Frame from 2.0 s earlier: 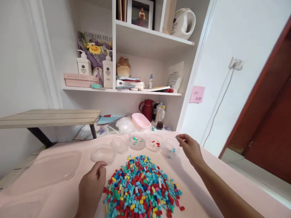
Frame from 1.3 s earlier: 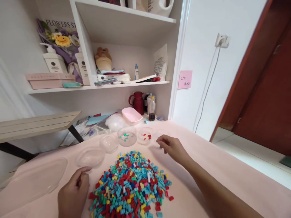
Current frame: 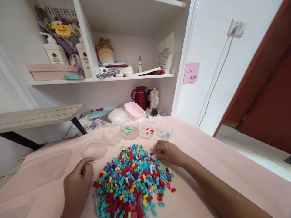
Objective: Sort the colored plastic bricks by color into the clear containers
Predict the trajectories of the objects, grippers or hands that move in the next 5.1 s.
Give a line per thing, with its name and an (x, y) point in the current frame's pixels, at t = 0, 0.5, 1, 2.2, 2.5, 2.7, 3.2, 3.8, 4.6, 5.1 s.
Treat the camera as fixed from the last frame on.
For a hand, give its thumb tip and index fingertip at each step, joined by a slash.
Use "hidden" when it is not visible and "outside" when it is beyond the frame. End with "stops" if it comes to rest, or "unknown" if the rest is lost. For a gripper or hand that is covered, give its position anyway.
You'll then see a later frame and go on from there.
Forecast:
light blue brick: (152, 154) (152, 154) (154, 155) (166, 131) (167, 129) (167, 129) (168, 129) (168, 132) hidden hidden
right hand: (159, 158)/(153, 155) (159, 158)/(155, 158) (158, 156)/(155, 156) (168, 133)/(168, 134) (169, 131)/(169, 132) (169, 131)/(169, 132) (170, 130)/(170, 131) (170, 131)/(170, 128) (156, 154)/(150, 152) (156, 157)/(150, 157)

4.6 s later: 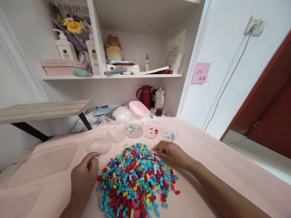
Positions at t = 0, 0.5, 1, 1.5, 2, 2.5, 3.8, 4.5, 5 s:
light blue brick: hidden hidden hidden hidden hidden hidden (159, 158) (178, 125) hidden
left hand: (95, 160)/(99, 157) (95, 162)/(101, 158) (95, 163)/(101, 159) (96, 163)/(103, 159) (102, 165)/(109, 162) (104, 163)/(110, 163) (106, 160)/(109, 160) stops
right hand: (160, 154)/(154, 151) (160, 157)/(154, 157) (158, 158)/(154, 158) (158, 157)/(154, 157) (158, 158)/(154, 157) (156, 157)/(152, 156) (162, 162)/(158, 159) (179, 126)/(177, 125) (163, 143)/(158, 143)

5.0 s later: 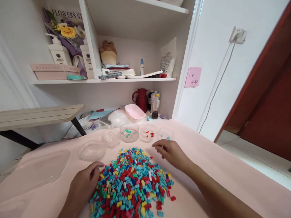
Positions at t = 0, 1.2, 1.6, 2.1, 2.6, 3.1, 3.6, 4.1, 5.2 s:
right hand: (158, 147)/(153, 147) (172, 133)/(170, 132) (157, 149)/(153, 150) (155, 161)/(146, 156) (154, 161)/(148, 159) (154, 162)/(153, 160) (154, 162)/(148, 154) (155, 161)/(150, 159) (150, 127)/(146, 127)

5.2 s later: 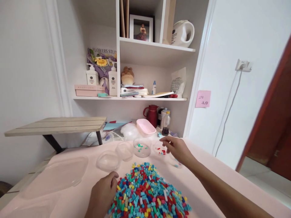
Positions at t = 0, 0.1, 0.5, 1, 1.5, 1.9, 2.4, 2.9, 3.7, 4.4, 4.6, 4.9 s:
right hand: (165, 143)/(160, 143) (164, 151)/(162, 155) (184, 194)/(188, 193) (195, 206)/(186, 192) (182, 196)/(181, 190) (176, 189)/(178, 185) (177, 179)/(175, 181) (178, 180)/(170, 178) (174, 182)/(172, 183) (169, 176)/(162, 171) (168, 176)/(161, 173) (171, 177)/(165, 178)

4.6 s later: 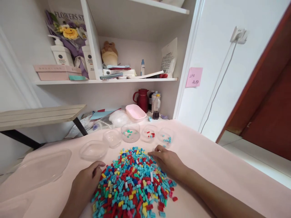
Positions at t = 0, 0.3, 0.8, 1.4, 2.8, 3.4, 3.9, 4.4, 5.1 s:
right hand: (155, 158)/(149, 156) (157, 159)/(152, 160) (158, 159)/(152, 158) (163, 145)/(160, 144) (165, 174)/(159, 168) (164, 170)/(163, 165) (173, 134)/(173, 131) (163, 152)/(161, 154) (164, 171)/(157, 170)

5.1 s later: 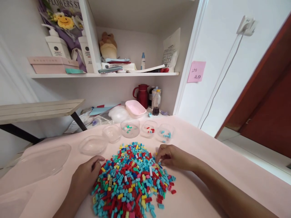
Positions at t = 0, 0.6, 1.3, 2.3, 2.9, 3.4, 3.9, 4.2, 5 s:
pile of colored plastic bricks: (131, 179) (131, 179) (131, 179) (128, 179) (128, 173) (128, 170) stops
right hand: (163, 165)/(157, 164) (165, 164)/(159, 162) (176, 130)/(173, 125) (164, 182)/(149, 172) unknown

